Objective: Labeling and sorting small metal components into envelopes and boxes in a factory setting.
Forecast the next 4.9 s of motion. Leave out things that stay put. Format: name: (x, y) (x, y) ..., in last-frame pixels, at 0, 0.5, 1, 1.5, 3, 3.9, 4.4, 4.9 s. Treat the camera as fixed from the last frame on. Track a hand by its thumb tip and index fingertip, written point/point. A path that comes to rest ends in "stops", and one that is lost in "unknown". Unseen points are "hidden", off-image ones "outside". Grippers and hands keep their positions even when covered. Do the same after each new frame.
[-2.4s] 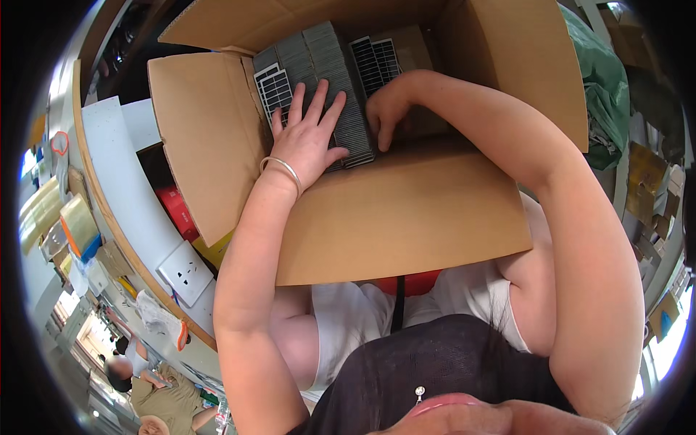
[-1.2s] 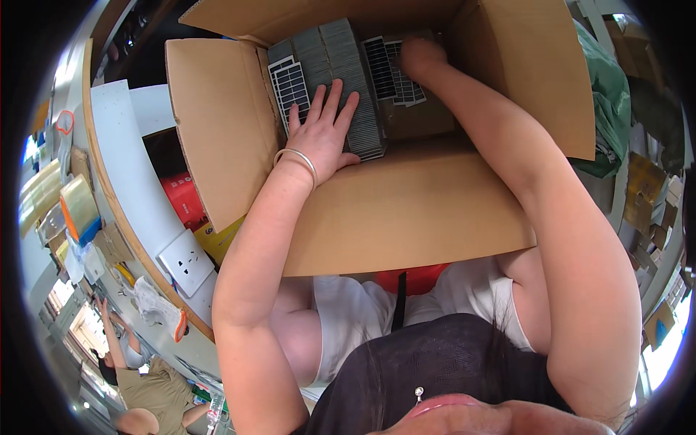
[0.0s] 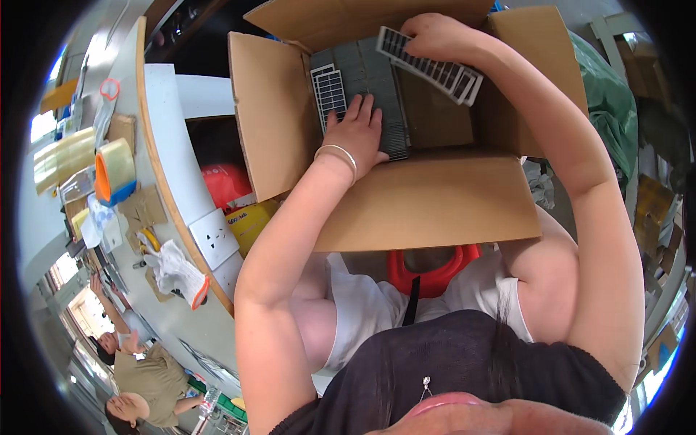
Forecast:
bunch of small solar panels: (427, 66) (328, 92) stops
brown cardboard divider sheet: (437, 114) (437, 114) (436, 102) (431, 102) (406, 108) (402, 100) stops
left hand: (381, 157)/(377, 114) (389, 168)/(367, 170) (351, 145)/(348, 108) (353, 144)/(351, 110) (395, 150)/(401, 136) (384, 140)/(401, 134) (386, 145)/(404, 135) (384, 147)/(402, 136)
right hand: (410, 53)/(407, 46) (333, 87)/(334, 79) (445, 68)/(448, 65) (441, 75)/(439, 73) (383, 85)/(387, 91) (382, 93)/(389, 78) stops

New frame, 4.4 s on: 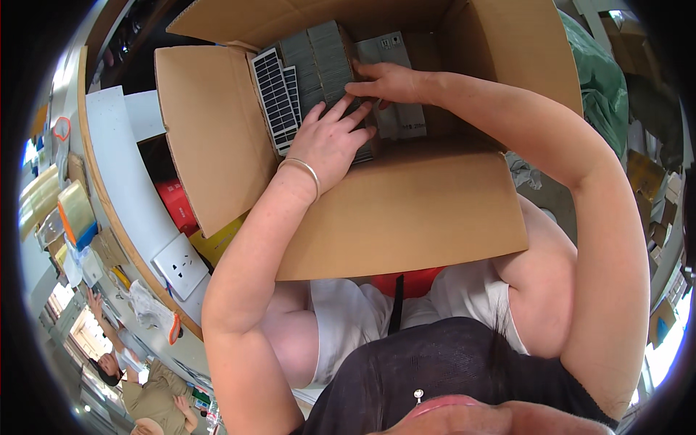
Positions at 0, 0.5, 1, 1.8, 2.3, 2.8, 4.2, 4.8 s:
brown cardboard divider sheet: (362, 92) (362, 88) (360, 92) (366, 77) (377, 66) (378, 66) (357, 80) (357, 80)
left hand: (349, 143)/(368, 131) (347, 145)/(367, 131) (341, 142)/(361, 129) (351, 131)/(366, 111) (342, 172)/(346, 151) (329, 356)/(318, 344) (293, 355)/(285, 346) (302, 351)/(291, 341)
right hand: (345, 90)/(355, 67) (344, 89)/(352, 64) (333, 91)/(341, 64) (350, 78)/(360, 76) (359, 45)/(367, 47) (364, 35)/(372, 44) (493, 207)/(489, 183) (466, 216)/(469, 188)

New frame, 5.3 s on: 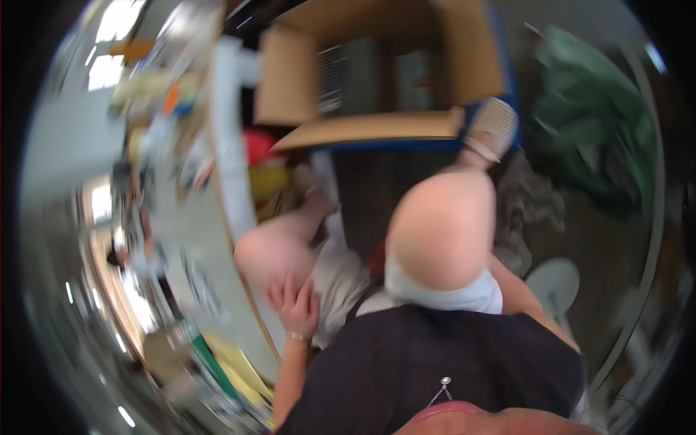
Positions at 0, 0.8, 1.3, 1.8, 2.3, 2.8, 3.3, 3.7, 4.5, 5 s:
translucent plastic bag: hidden hidden hidden hidden hidden (301, 415) (298, 420) (285, 429) (239, 361) (235, 351)
left hand: (313, 293)/(309, 280) (333, 322)/(317, 319) (330, 353)/(320, 354) (307, 412)/(302, 417) (304, 411)/(300, 413) (302, 415)/(298, 418) (292, 420)/(290, 423) (280, 434)/outside (220, 364)/(219, 365) (217, 344)/(219, 346)
right hand: (438, 209)/(457, 186) (390, 172)/(396, 140) (344, 170)/(342, 144) (333, 173)/(331, 150) (346, 170)/(346, 149) (351, 167)/(352, 149) (358, 166)/(359, 151) (365, 164)/(367, 151) (332, 195)/(317, 194) (214, 185)/(208, 180)

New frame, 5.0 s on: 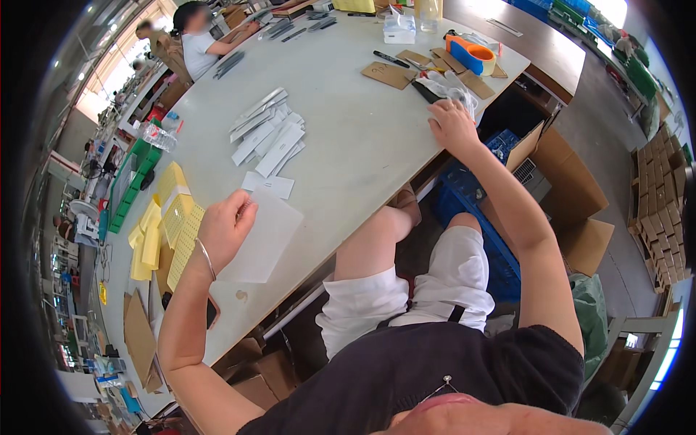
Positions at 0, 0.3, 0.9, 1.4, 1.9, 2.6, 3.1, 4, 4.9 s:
translucent plastic bag: (261, 237) (261, 236) (258, 236) (260, 237) (261, 238) (255, 242) (245, 254) (257, 254) (263, 239)
black utility knife: (426, 94) (424, 90) (302, 183) (289, 202) (284, 203) (283, 204) (279, 207) (288, 209) (313, 223)
left hand: (251, 206)/(243, 209) (254, 206)/(246, 213) (249, 203)/(246, 214) (249, 202)/(245, 213) (247, 204)/(244, 213) (243, 207)/(240, 217) (221, 206)/(223, 215) (235, 216)/(230, 226) (244, 211)/(243, 220)
right hand: (433, 121)/(433, 111) (432, 103)/(436, 94) (345, 204)/(316, 175) (329, 222)/(302, 194) (327, 226)/(299, 198) (335, 242)/(297, 203) (301, 240)/(275, 206) (323, 252)/(292, 212) (349, 260)/(320, 218)

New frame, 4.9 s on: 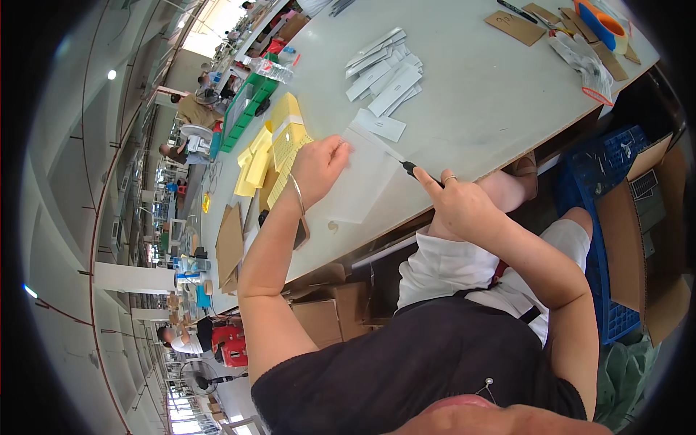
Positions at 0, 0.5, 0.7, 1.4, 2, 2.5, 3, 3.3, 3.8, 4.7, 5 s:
translucent plastic bag: (360, 176) (355, 173) (355, 176) (332, 158) (411, 215) (458, 226) (460, 247) (461, 246) (465, 246) (437, 234) (444, 235)
black utility knife: (414, 171) (415, 170) (415, 168) (466, 135) (499, 105) stops
narrow translucent plastic strip: hidden hidden hidden hidden (424, 163) (484, 173) (593, 174) (666, 189) (674, 247) (664, 231) (659, 226)
left hand: (344, 147)/(343, 155) (345, 139)/(347, 111) (361, 129)/(354, 115) (283, 121)/(292, 126) (373, 165)/(383, 170) (432, 176)/(440, 174) (463, 194)/(470, 191) (464, 194)/(470, 191) (463, 195)/(470, 188) (409, 177)/(418, 175) (423, 177)/(430, 176)
right hand: (445, 216)/(424, 166) (448, 197)/(426, 165) (453, 193)/(430, 162) (496, 156)/(476, 129) (475, 162)/(467, 158) (538, 168)/(527, 170) (625, 207)/(622, 197) (681, 227)/(681, 219) unknown

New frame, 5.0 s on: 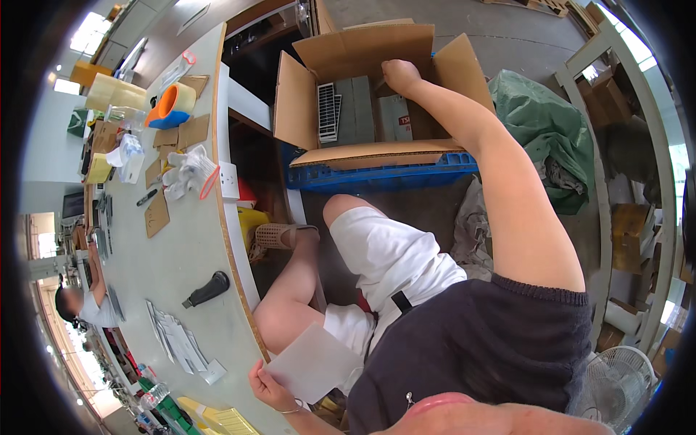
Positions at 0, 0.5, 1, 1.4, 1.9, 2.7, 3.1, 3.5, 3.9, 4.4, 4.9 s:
brown cardboard divider sheet: (376, 111) (376, 111) (378, 113) (379, 116) (378, 117) (374, 122) stops
translucent plastic bag: (312, 363) (324, 288) (347, 245) (340, 243) (338, 247) (338, 242) (335, 241) (333, 242) (334, 240) (336, 238) (334, 231)
left hand: (257, 369)/(259, 360) (283, 270)/(285, 262) (329, 222)/(331, 213) (328, 220)/(330, 211) (327, 225)/(329, 215) (317, 221)/(319, 212) (310, 220)/(313, 212) (309, 217)/(312, 212) (310, 216)/(313, 211) (309, 227)/(312, 215) (309, 228)/(310, 212)
right hand: (387, 73)/(387, 73) (383, 84)/(384, 84) (372, 85)/(374, 83) (366, 88)/(371, 77) (359, 97)/(369, 87) (369, 100)/(369, 94) (368, 100)/(369, 95) (365, 101)/(366, 96) (365, 106)/(368, 97) (372, 125)/(372, 94) (374, 129)/(374, 100)

